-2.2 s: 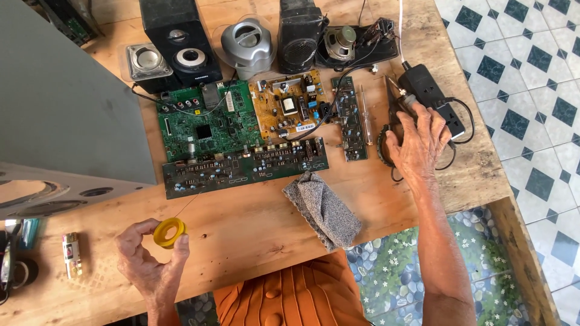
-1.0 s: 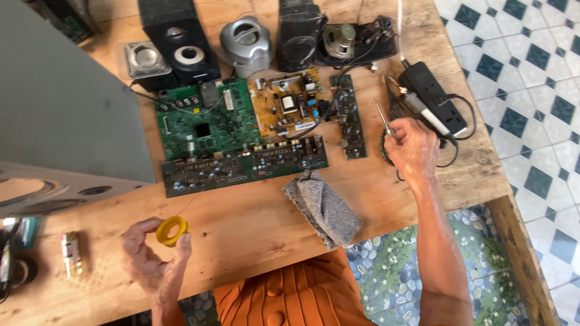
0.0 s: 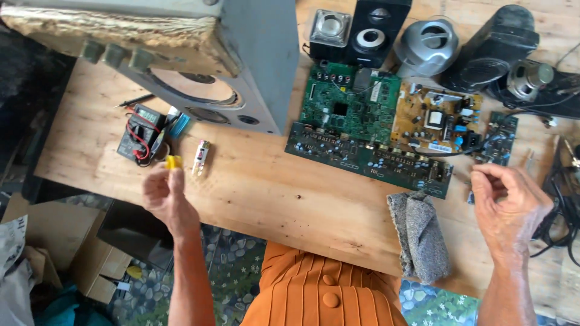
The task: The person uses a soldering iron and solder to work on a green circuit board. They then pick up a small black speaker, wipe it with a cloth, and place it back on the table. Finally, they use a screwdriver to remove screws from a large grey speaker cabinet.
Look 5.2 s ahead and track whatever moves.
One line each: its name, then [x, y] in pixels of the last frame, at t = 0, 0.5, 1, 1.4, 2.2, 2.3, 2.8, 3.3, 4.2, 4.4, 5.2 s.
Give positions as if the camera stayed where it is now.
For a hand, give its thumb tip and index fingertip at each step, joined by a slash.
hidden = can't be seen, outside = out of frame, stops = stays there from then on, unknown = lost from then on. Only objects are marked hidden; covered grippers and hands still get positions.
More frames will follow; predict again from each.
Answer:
yellow solder spool: [174, 163] [179, 152] stops
black-handled paintbrush: [166, 128] [166, 128] [166, 128] [166, 128] [166, 128] [166, 128] [166, 128] [164, 125] [139, 113] [131, 134] [397, 185]
left hand: [175, 171]/[171, 174] [190, 148]/[184, 155] [189, 148]/[178, 153] [209, 160]/[195, 162] [205, 166]/[199, 168] [207, 167]/[200, 168] [158, 137]/[151, 137] [164, 124]/[160, 121] [153, 125]/[142, 116] [135, 144]/[122, 143] [370, 203]/[374, 205]
right hand: [478, 168]/[477, 169] [493, 183]/[492, 183] [485, 184]/[485, 185] [486, 184]/[488, 184] [479, 185]/[478, 186] [477, 183]/[477, 185] [474, 184]/[474, 185] [476, 186]/[475, 188] [476, 192]/[475, 193] [484, 190]/[483, 192] [401, 218]/[399, 210]

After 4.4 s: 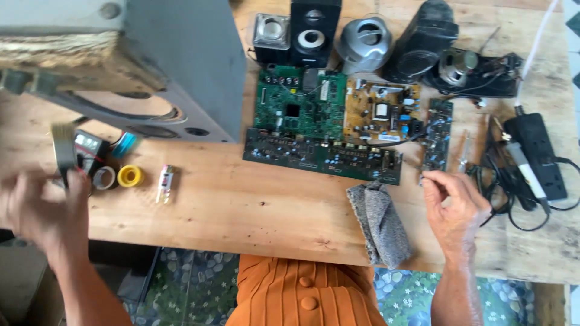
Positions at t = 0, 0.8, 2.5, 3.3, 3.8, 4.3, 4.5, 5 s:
black-handled paintbrush: [66, 163] [354, 177] hidden hidden hidden hidden [573, 8] [564, 59]
small black speaker with white cone ring: [314, 30] [314, 30] [314, 30] [314, 30] [314, 30] [314, 30] [314, 30] outside
left hand: [72, 174]/[55, 175] [327, 201]/[331, 202] [69, 45]/[61, 10] [36, 34]/[36, 2] [63, 45]/[35, 9] [336, 38]/outside [353, 14]/outside [337, 3]/outside
right hand: [428, 173]/[427, 175] [358, 210]/[355, 204] unknown

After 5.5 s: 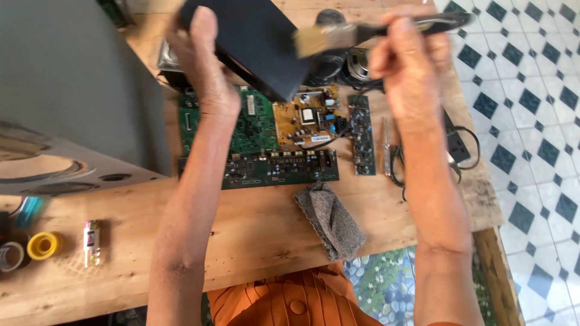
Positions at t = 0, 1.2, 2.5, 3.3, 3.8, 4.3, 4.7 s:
black-handled paintbrush: [372, 32] hidden [462, 192] stops
small black speaker with white cone ring: [249, 43] [298, 103] [224, 119] [244, 118] [267, 135] [254, 117] [238, 96]
grey cloth: [329, 221] [329, 221] [329, 221] [362, 208] [250, 63] [263, 85] [291, 59]
left hand: [205, 24]/[188, 12] [264, 65]/[262, 46] [190, 109]/[210, 80] [210, 95]/[194, 86] [247, 102]/[220, 79] [217, 75]/[220, 53] [176, 85]/[205, 62]
right hand: [391, 23]/[383, 28] [382, 20]/[380, 34] [454, 205]/[458, 191] [356, 201]/[361, 185] [269, 68]/[273, 37] [242, 42]/[245, 22] [264, 48]/[259, 24]

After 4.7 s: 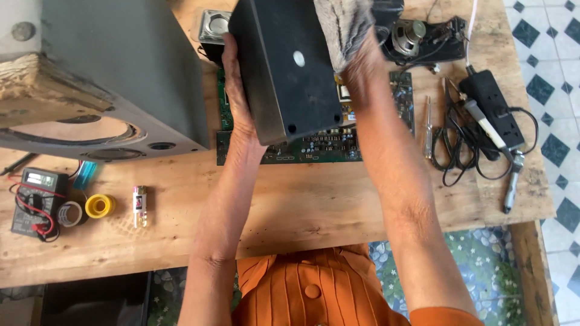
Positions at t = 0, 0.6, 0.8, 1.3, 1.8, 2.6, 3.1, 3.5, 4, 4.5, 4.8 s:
small black speaker with white cone ring: [285, 68] [273, 44] [303, 43] [322, 94] [297, 63] [298, 71] [284, 71] [275, 77] [261, 78] [275, 74] [282, 83]
grey cloth: [344, 27] [335, 93] [342, 95] [350, 81] [351, 80] [349, 61] [328, 63] [316, 55] [304, 103] [345, 63] [333, 81]
left hand: [229, 54]/[255, 32] [205, 30]/[250, 1] [238, 34]/[231, 21] [282, 62]/[280, 15] [240, 50]/[284, 45] [269, 60]/[274, 41] [249, 68]/[242, 46] [254, 89]/[271, 75] [239, 71]/[272, 53] [230, 73]/[255, 63] [254, 79]/[275, 63]
right hand: [316, 16]/outside [358, 71]/[364, 56] [372, 74]/[378, 42] [338, 15]/outside [342, 57]/[350, 39] [349, 26]/outside [325, 13]/outside [296, 12]/outside [289, 59]/[274, 22] [313, 32]/[308, 6] [315, 57]/[332, 19]

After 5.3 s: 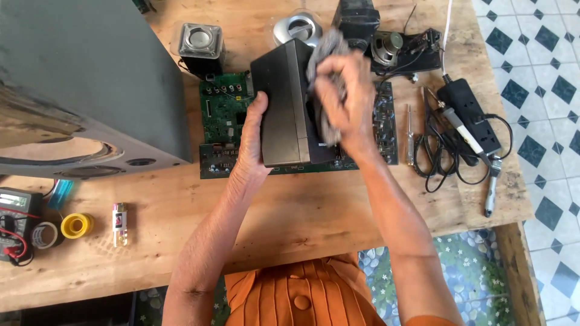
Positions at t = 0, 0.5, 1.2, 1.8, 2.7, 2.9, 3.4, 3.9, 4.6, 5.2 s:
small black speaker with white cone ring: [290, 104] [290, 83] [296, 91] [337, 126] [328, 115] [339, 133] [329, 140] [290, 91] [365, 107] [321, 101]
grey cloth: [326, 77] [351, 111] [313, 79] [356, 51] [380, 87] [375, 65] [361, 86] [341, 152] [347, 176] [376, 149]
left hand: [261, 95]/[291, 94] [242, 72]/[279, 64] [297, 91]/[268, 57] [295, 98]/[303, 73] [316, 113]/[288, 59] [327, 133]/[323, 90] [303, 124]/[291, 92] [265, 90]/[254, 65] [341, 158]/[297, 51] [330, 128]/[271, 54]
right hand: [322, 81]/[323, 73] [330, 71]/[319, 67] [319, 87]/[312, 72] [378, 72]/[354, 57] [371, 106]/[385, 73] [386, 75]/[387, 37] [360, 106]/[365, 68] [337, 145]/[349, 105] [356, 135]/[315, 134] [376, 145]/[373, 138]

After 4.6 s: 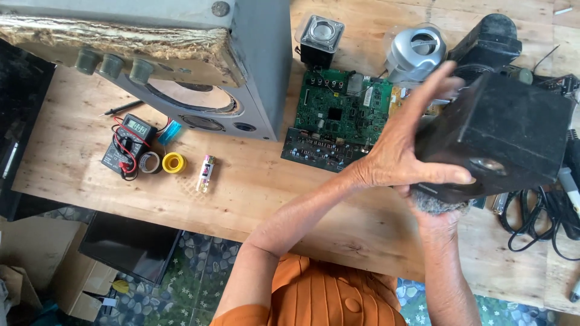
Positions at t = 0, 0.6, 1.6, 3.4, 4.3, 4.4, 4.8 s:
small black speaker with white cone ring: [494, 138] [450, 118] [448, 177] [439, 118] [450, 177] [446, 180] [433, 186]
grey cloth: [437, 201] [470, 185] [527, 106] [515, 143] [462, 102] [458, 106] [463, 109]
left hand: [459, 179]/[445, 65] [452, 147]/[412, 61] [451, 180]/[450, 123] [410, 85]/[432, 91] [439, 119]/[438, 113] [428, 118]/[432, 114] [459, 163]/[449, 114]
right hand: [463, 163]/[415, 150] [474, 181]/[469, 173] [535, 112]/[548, 89] [509, 173]/[548, 148] [500, 135]/[478, 117] [500, 140]/[480, 122] [510, 152]/[488, 123]

